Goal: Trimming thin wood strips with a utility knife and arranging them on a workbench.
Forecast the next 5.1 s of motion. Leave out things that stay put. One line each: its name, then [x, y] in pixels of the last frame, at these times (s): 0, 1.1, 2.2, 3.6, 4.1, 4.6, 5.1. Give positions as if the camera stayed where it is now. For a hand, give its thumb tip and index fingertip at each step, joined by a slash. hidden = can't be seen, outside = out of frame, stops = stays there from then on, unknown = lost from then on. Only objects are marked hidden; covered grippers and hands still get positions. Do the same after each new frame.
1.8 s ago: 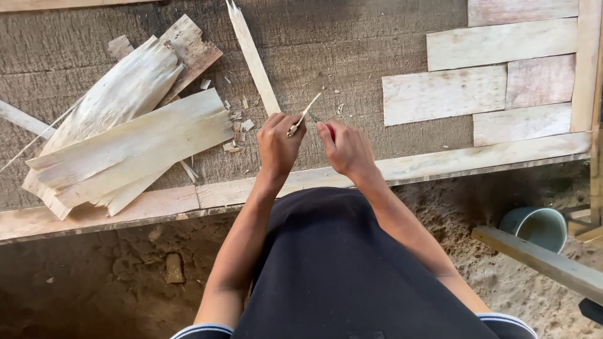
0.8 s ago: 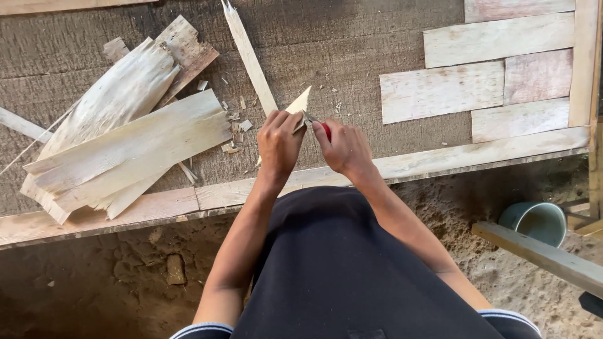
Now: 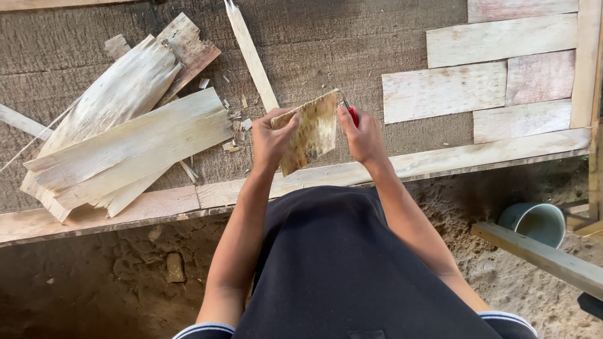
red utility knife: [352, 115] [341, 133] [341, 126] [339, 128] [342, 128] [361, 115] [372, 115]
small square veneer piece: [309, 130] [301, 107] [315, 111] [302, 111] [302, 112] [323, 126] [325, 128]
left hand: [301, 119]/[299, 115] [312, 125]/[322, 98] [313, 114]/[319, 113] [315, 122]/[320, 110] [315, 125]/[321, 115] [319, 126]/[319, 117] [310, 120]/[317, 116]
right hand: [339, 111]/[345, 134] [316, 136]/[321, 131] [328, 117]/[342, 140] [325, 120]/[341, 141] [328, 120]/[345, 143] [351, 107]/[347, 127] [343, 118]/[350, 113]

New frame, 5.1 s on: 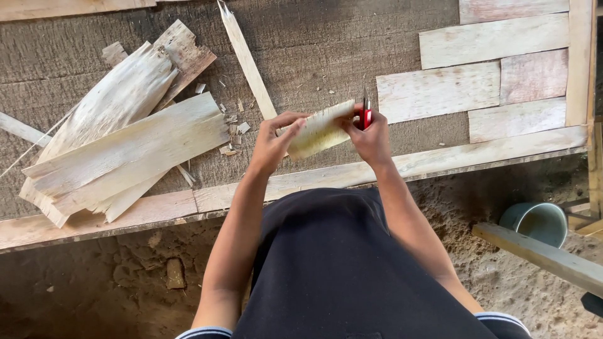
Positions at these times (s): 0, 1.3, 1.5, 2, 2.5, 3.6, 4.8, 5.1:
red utility knife: [367, 117] [368, 127] [368, 132] [366, 137] [366, 127] [370, 128] [388, 145] [394, 123]
small square veneer piece: [320, 130] [327, 135] [327, 136] [321, 151] [319, 124] [316, 124] [337, 139] [349, 118]
left hand: [305, 122]/[311, 118] [313, 137]/[314, 140] [310, 132]/[313, 139] [295, 127]/[301, 132] [270, 109]/[273, 100] [276, 125]/[284, 119] [310, 142]/[307, 136] [324, 122]/[320, 117]
right hand: [338, 121]/[345, 115] [335, 132]/[344, 129] [337, 135]/[346, 135] [340, 141]/[343, 143] [340, 116]/[350, 125] [345, 122]/[351, 123] [371, 147]/[370, 142] [379, 125]/[378, 121]

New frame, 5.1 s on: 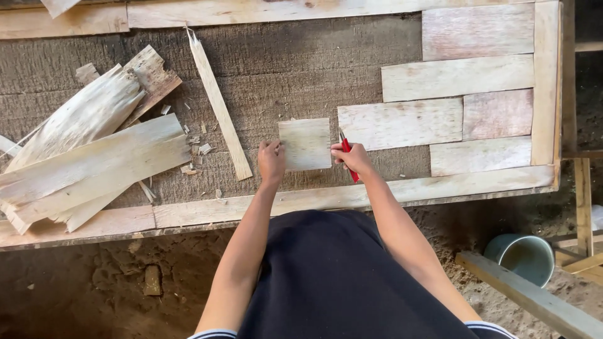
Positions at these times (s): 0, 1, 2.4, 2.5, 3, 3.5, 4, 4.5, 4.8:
red utility knife: [348, 152] [352, 140] [350, 144] [351, 144] [351, 135] [351, 133] [349, 133] [344, 135] [344, 134]
small square veneer piece: [305, 144] [314, 132] stops
left hand: [281, 146]/[278, 141] [293, 147]/[287, 133] [295, 152]/[290, 136] [296, 152]/[290, 135] [313, 160]/[288, 132] [314, 159]/[290, 133] [311, 159]/[291, 133] [309, 156]/[290, 132] [305, 156]/[290, 132]
right hand: [332, 153]/[333, 148] [341, 142]/[341, 136] [341, 148]/[339, 142] [339, 147]/[338, 142] [344, 149]/[342, 121] [344, 149]/[343, 121] [342, 148]/[340, 120] stops

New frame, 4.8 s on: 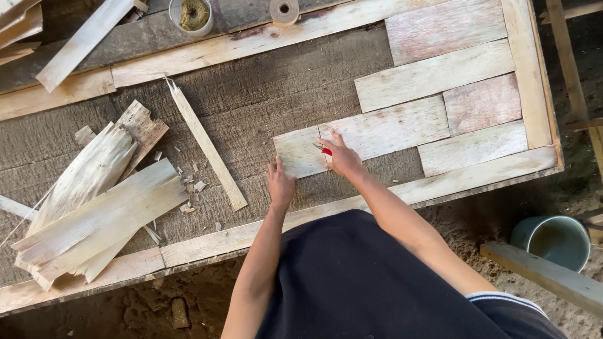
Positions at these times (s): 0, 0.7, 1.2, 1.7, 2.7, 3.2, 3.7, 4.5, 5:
red utility knife: [327, 152] [327, 156] [337, 186] [342, 204] [306, 215] [249, 228] [197, 223] [215, 220] [231, 207]
narrow pointed wood strip: [205, 144] [205, 144] [204, 145] [206, 146] [222, 185] [167, 192] [150, 157] [183, 177] [216, 154]
left hand: [295, 178]/[277, 157] [298, 181]/[278, 158] [253, 197]/[242, 189] [250, 203]/[234, 200] [262, 232]/[266, 232] [217, 250]/[221, 245] [177, 246]/[175, 235] [126, 241]/[99, 202] [123, 238]/[97, 198]
right hand: [325, 165]/[317, 140] [326, 166]/[322, 141] [329, 190]/[338, 195] [335, 209]/[341, 215] [301, 223]/[305, 223] [235, 233]/[242, 234] [179, 222]/[189, 222] [198, 217]/[210, 214] [220, 200]/[227, 198]

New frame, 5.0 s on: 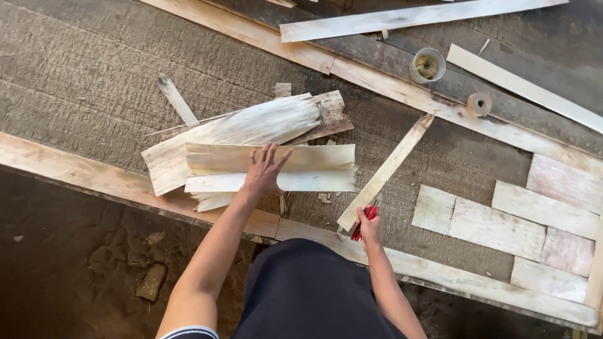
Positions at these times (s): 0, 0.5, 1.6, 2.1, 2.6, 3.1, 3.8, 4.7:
red utility knife: [364, 220] [371, 227] [410, 220] [384, 211] stops
narrow pointed wood strip: [386, 172] [394, 178] [423, 169] [374, 167] [379, 167] [379, 167] [376, 168] [376, 172]
long wide split veneer sheet: [270, 169] [281, 177] [333, 171] stops
left hand: [282, 195]/[291, 150] [314, 173]/[314, 151] [361, 190]/[378, 174] [353, 190]/[370, 178] [367, 186]/[379, 168] [376, 183]/[380, 166] [377, 188]/[374, 163] [377, 194]/[379, 169]
right hand: [358, 208]/[361, 210] [365, 215]/[370, 215] [401, 213]/[402, 216] [373, 213]/[375, 210] stops

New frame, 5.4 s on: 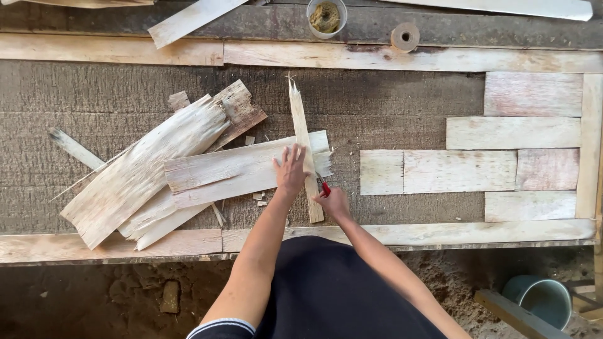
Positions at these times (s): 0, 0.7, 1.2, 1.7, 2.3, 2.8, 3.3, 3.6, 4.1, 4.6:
red utility knife: [325, 189] [324, 188] [328, 186] [326, 154] [312, 147] [312, 156] [319, 192] [328, 178] [313, 151] [308, 143]
right hand: [314, 201]/[316, 202] [319, 195]/[319, 203] [320, 195]/[320, 196] [324, 171]/[328, 162] [310, 166]/[311, 157] [304, 176]/[311, 167] [315, 208]/[321, 201] [327, 192]/[330, 186] [310, 166]/[310, 142] [302, 157]/[302, 138]

